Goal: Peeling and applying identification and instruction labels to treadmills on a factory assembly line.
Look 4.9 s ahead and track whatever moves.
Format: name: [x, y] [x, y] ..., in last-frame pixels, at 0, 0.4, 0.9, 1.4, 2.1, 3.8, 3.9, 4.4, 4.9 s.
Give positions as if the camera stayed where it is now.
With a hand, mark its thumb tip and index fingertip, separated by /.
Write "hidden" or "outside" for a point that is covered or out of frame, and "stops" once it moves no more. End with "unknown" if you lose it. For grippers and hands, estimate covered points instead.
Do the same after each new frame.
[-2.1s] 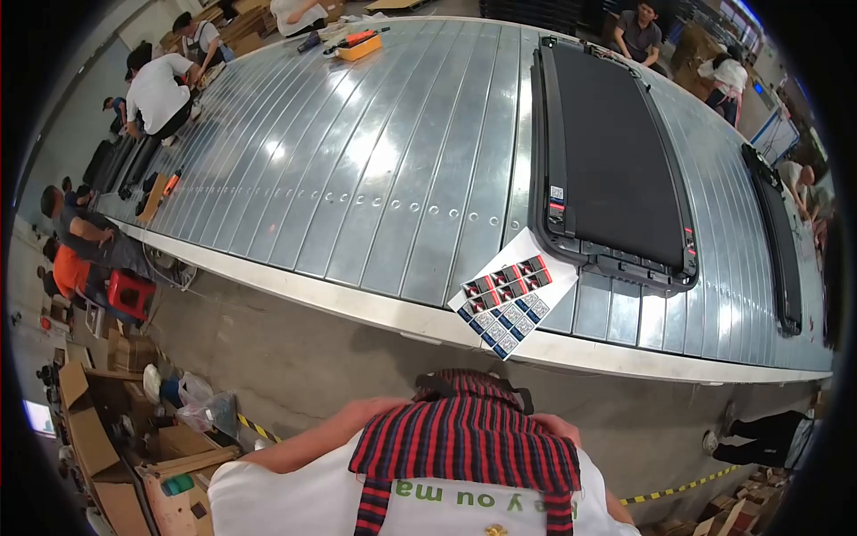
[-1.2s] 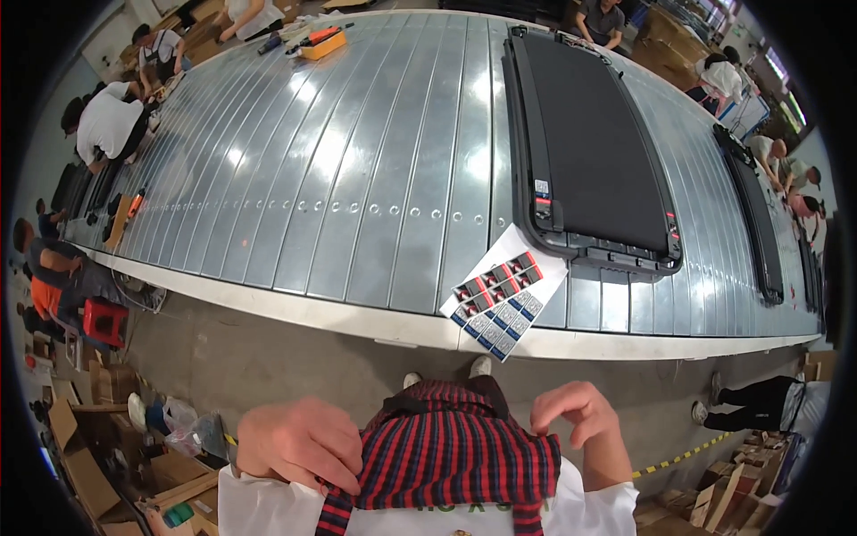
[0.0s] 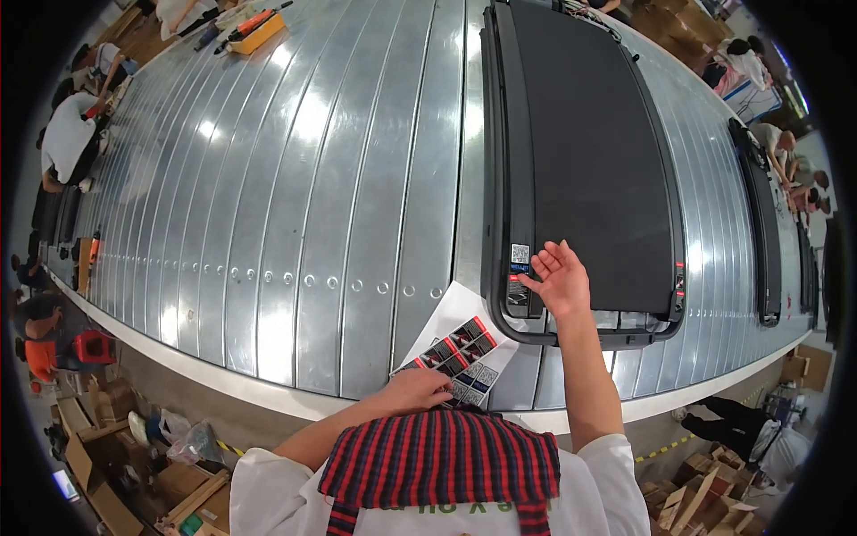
stack of label sticker sheets: [459, 348] [459, 348] [459, 348] [459, 348] [459, 348] [469, 353] [468, 353] [456, 343] [425, 376]
left hand: [449, 398]/[446, 390] [437, 386]/[435, 379] [428, 409]/[424, 402] [438, 429]/[432, 422] [443, 430]/[438, 422] [439, 379]/[421, 340] [437, 380]/[419, 342] [430, 377]/[418, 359] [407, 432]/[407, 421]
right hand: [561, 243]/[549, 245] [562, 265]/[555, 257] [533, 249]/[552, 262] [539, 268]/[563, 266] [545, 266]/[569, 265] [547, 271]/[567, 260] [544, 270]/[564, 260] [558, 259]/[571, 255] [490, 379]/[489, 371]

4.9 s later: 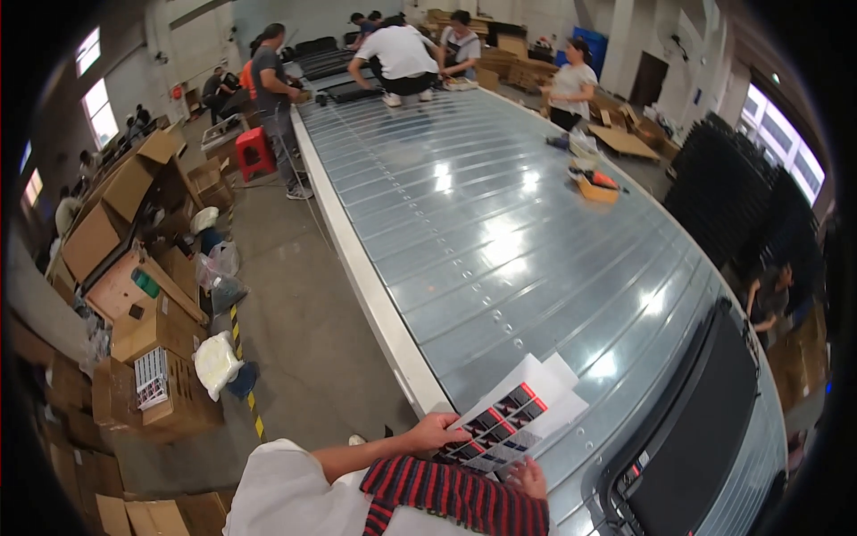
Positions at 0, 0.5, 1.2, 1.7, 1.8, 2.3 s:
stack of label sticker sheets: [512, 417] [328, 328] [276, 236] [281, 194] [276, 175] [288, 155]
left hand: [467, 434]/[467, 431] [313, 368]/[321, 353] [259, 256]/[262, 251] [262, 215]/[264, 212] [263, 196]/[266, 196] [274, 171]/[278, 170]
right hand: [531, 462]/[531, 460] [361, 357]/[360, 356] [307, 225]/[313, 214] [303, 186]/[309, 178] [297, 174]/[301, 167] [285, 164]/[285, 163]

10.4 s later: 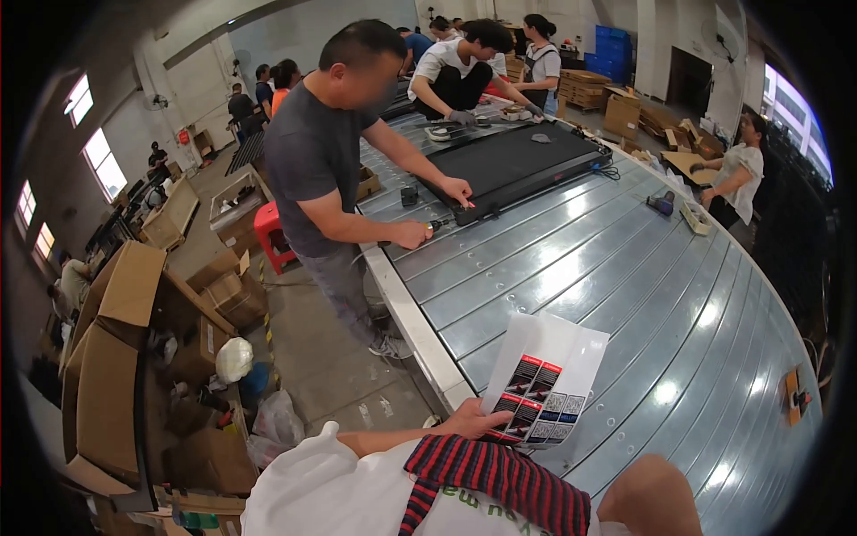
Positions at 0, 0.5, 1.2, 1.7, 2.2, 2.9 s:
stack of label sticker sheets: [541, 382] [542, 383] [538, 375] [511, 401] [432, 448] [498, 517]
left hand: [509, 416]/[511, 408] [509, 417]/[512, 406] [505, 402]/[510, 394] [486, 412]/[480, 410] [400, 461]/[392, 452] [425, 520]/[432, 500]

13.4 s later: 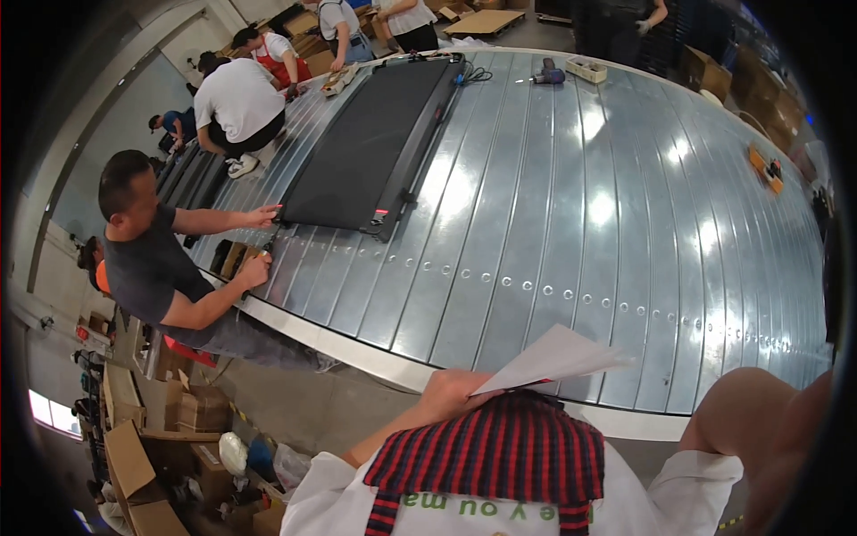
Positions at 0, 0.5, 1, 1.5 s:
stack of label sticker sheets: [546, 363] [516, 334] [460, 288] [465, 272]
left hand: [495, 391]/[500, 380] [470, 378]/[468, 365] [432, 336]/[435, 320] [459, 301]/[463, 296]

